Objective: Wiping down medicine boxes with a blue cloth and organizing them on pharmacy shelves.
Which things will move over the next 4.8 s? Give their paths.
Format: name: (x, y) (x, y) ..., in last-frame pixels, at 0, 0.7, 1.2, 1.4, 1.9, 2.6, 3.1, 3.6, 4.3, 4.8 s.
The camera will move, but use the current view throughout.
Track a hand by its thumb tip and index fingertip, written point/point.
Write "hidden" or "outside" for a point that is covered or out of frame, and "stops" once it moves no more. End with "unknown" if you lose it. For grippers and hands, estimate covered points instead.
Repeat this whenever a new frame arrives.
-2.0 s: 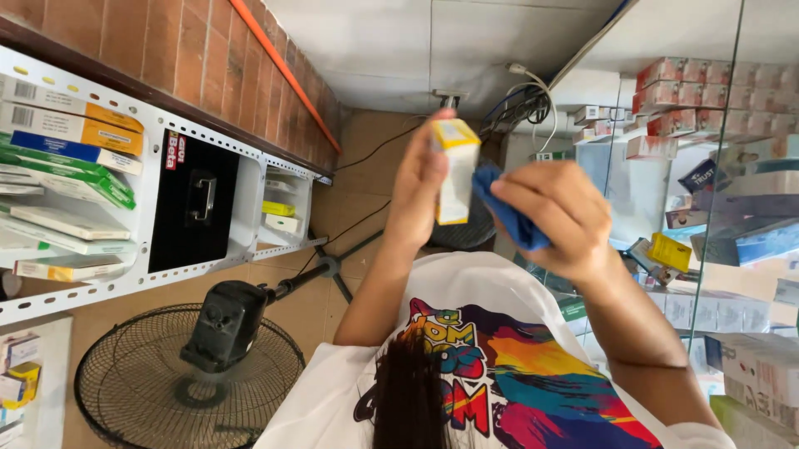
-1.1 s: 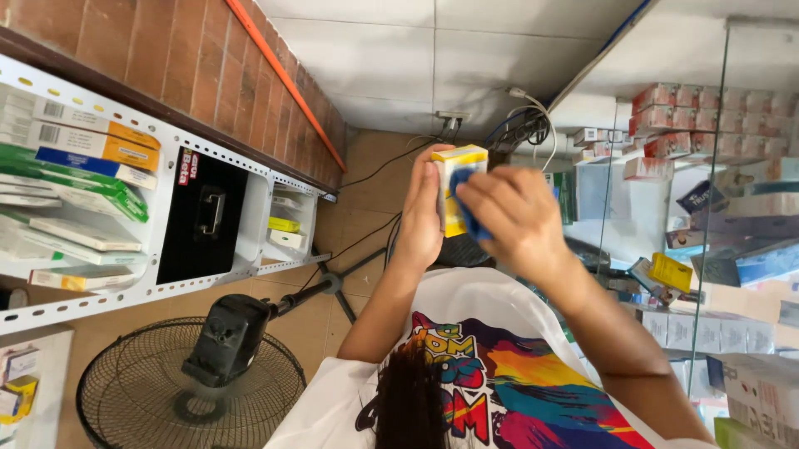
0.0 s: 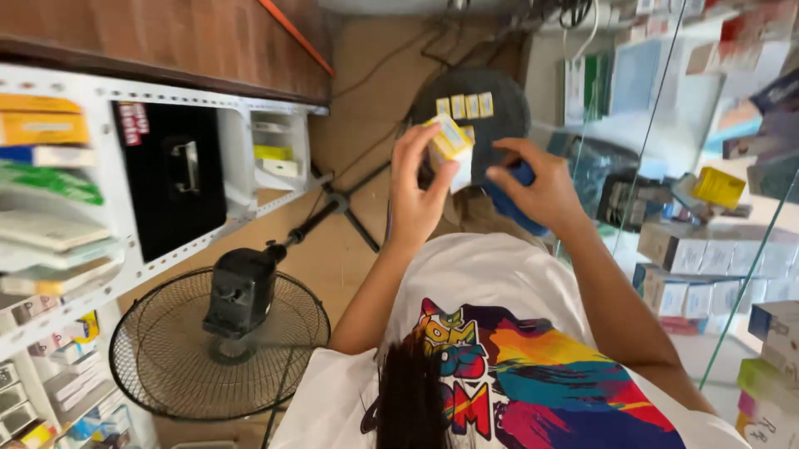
blue cloth: (514, 200) (545, 148) (525, 144) (527, 151) (569, 110) outside outside (572, 133) (626, 186) (628, 192)
yellow and white medicine box: (451, 150) (585, 38) (570, 30) (555, 39) (555, 39) hidden hidden hidden hidden hidden
yellow and white medicine box: hidden hidden hidden hidden hidden outside outside (509, 77) (540, 158) (552, 141)
left hand: (453, 167)/(431, 129) (509, 116)/(511, 77) (508, 121)/(514, 80) (508, 121)/(513, 76) (568, 85)/(583, 52) outside (772, 6)/outside (472, 45)/outside (508, 145)/(535, 66) (572, 179)/(556, 100)
right hand: (490, 176)/(500, 145) (540, 115)/(557, 109) (521, 117)/(536, 96) (520, 126)/(537, 102) (571, 78)/(576, 71) outside outside (543, 133)/(564, 110) (594, 174)/(641, 160) (592, 197)/(617, 178)

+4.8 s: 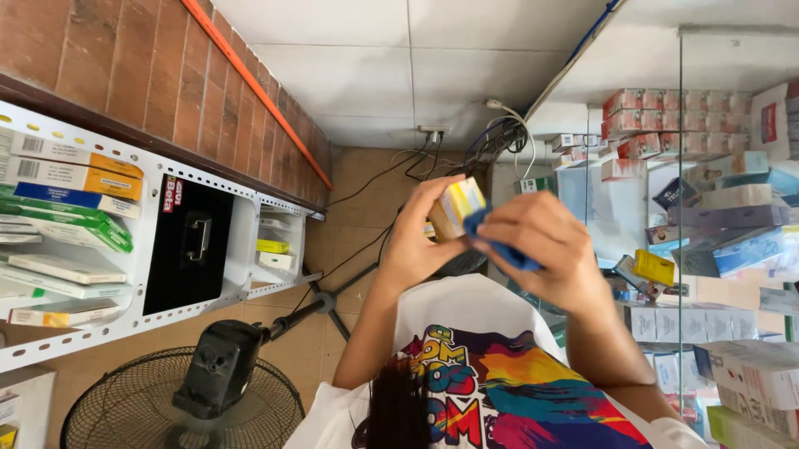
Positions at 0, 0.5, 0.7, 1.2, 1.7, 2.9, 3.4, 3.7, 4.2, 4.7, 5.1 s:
blue cloth: (499, 242) (497, 195) (519, 220) (513, 229) (515, 232) (466, 235) (487, 203) (485, 204) (473, 192) (490, 270) (503, 245)
yellow and white medicine box: (457, 208) (473, 240) (463, 232) (448, 212) (443, 211) (398, 175) (448, 219) (438, 224) (432, 225) (475, 237) (496, 229)
left hand: (478, 237)/(457, 179) (458, 256)/(472, 210) (454, 253)/(467, 201) (440, 229)/(467, 197) (449, 226)/(468, 201) (346, 191)/(373, 139) (438, 213)/(448, 177) (429, 212)/(444, 174) (408, 216)/(433, 190) (474, 254)/(474, 223) (494, 247)/(494, 214)
right hand: (480, 247)/(486, 231) (490, 199)/(486, 182) (499, 215)/(510, 188) (492, 211)/(496, 194) (492, 216)/(501, 204) (447, 237)/(457, 228) (472, 193)/(479, 181) (465, 194)/(479, 184) (464, 186)/(472, 178) (480, 262)/(481, 215) (495, 247)/(503, 217)

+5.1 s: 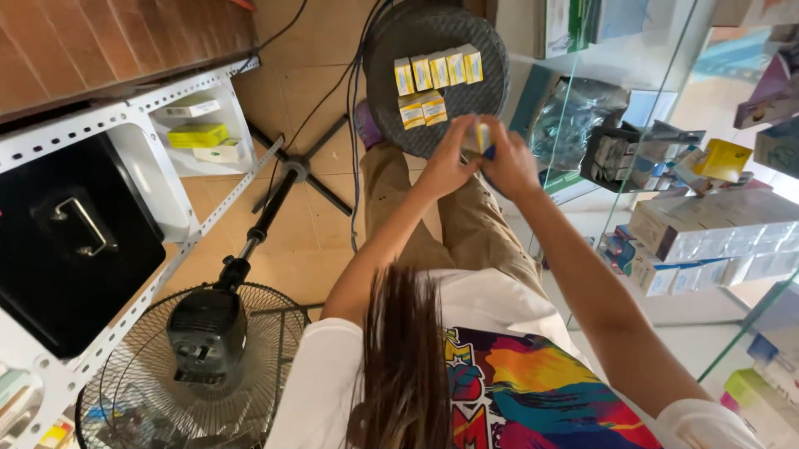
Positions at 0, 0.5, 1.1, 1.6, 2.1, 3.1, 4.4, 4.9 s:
blue cloth: (489, 160) (499, 119) (490, 110) (497, 149) (590, 51) hidden (588, 448) outside
yellow and white medicine box: (477, 138) (488, 88) (480, 80) (477, 75) hidden hidden hidden hidden
yellow and white medicine box: hidden hidden hidden hidden hidden hidden (506, 290) (495, 311)
left hand: (478, 161)/(473, 116) (464, 119)/(463, 71) (455, 99)/(463, 68) (458, 107)/(459, 64) outside/(547, 4) unknown
right hand: (479, 162)/(486, 119) (494, 116)/(497, 74) (483, 106)/(483, 61) (477, 124)/(502, 60) (579, 5)/outside unknown

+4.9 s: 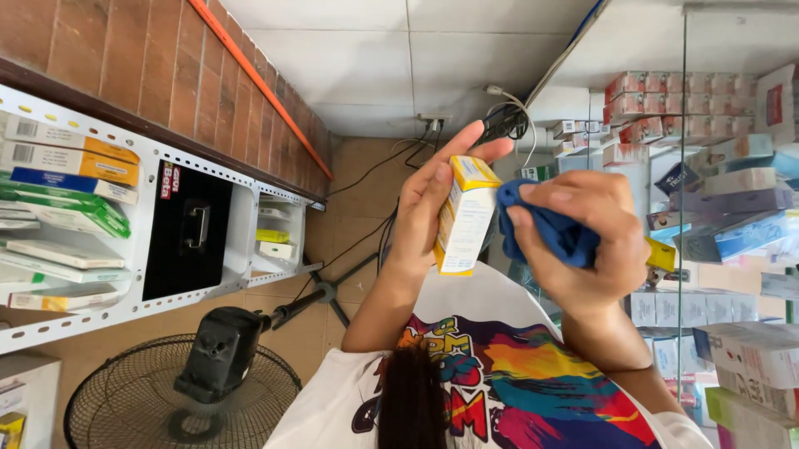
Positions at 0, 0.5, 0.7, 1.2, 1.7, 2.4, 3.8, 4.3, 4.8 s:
blue cloth: (544, 227) (505, 251) (517, 240) (489, 221) (444, 247) (432, 281) (491, 273) (441, 297) (420, 275)
yellow and white medicine box: (464, 215) (460, 212) (442, 182) (457, 208) (434, 224) (413, 238) (460, 270) (418, 240) (390, 225)
left hand: (445, 164)/(479, 135) (446, 171)/(474, 135) (408, 142)/(430, 107) (439, 181)/(444, 155) (416, 201)/(449, 184) (396, 217)/(426, 200) (448, 245)/(472, 223) (376, 224)/(410, 209) (349, 219)/(372, 203)
right hand: (515, 201)/(563, 188) (483, 231)/(535, 197) (488, 228)/(526, 186) (472, 214)/(483, 192) (436, 245)/(442, 227) (419, 283)/(421, 267) (478, 259)/(481, 253) (433, 289)/(432, 284) (417, 278)/(412, 271)

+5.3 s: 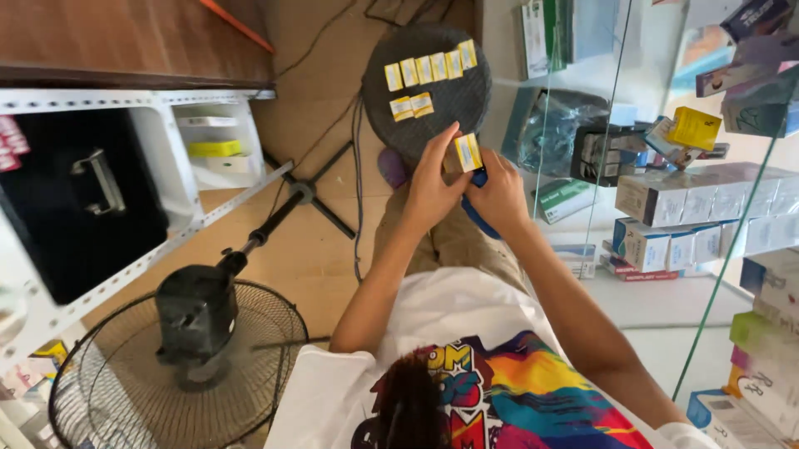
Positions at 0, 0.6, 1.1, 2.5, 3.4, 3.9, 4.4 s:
blue cloth: (479, 210) (464, 151) (464, 167) hidden outside outside outside
yellow and white medicine box: (464, 153) (460, 91) stops
yellow and white medicine box: hidden hidden hidden hidden (674, 151) (682, 200) (627, 213)
left hand: (469, 176)/(457, 126) (438, 123)/(440, 99) (448, 142)/(446, 121) unknown
right hand: (466, 176)/(472, 149) (452, 118)/(464, 96) (453, 132)/(463, 109) unknown

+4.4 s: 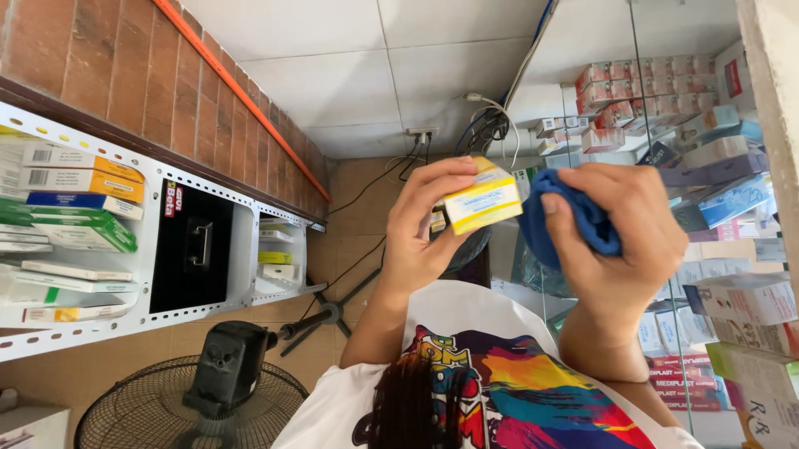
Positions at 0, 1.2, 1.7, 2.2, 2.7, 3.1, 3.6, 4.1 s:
blue cloth: (564, 221) (480, 257) (496, 208) (500, 198) (446, 261) (464, 265) (490, 238) (486, 213)
yellow and white medicine box: (481, 197) (435, 209) (463, 218) (442, 215) (429, 212) (443, 226) (451, 239) (444, 223)
left hand: (474, 215)/(473, 182) (397, 184)/(420, 148) (445, 193)/(483, 174) (424, 207)/(427, 168) (406, 183)/(415, 154) (405, 210)/(434, 177) (445, 234)/(470, 209) (402, 183)/(445, 169)
right hand: (552, 191)/(573, 181) (466, 250)/(471, 236) (482, 194)/(498, 188) (488, 184)/(500, 172) (432, 264)/(439, 255) (445, 257)/(455, 248) (471, 239)/(480, 228) (470, 197)/(482, 186)

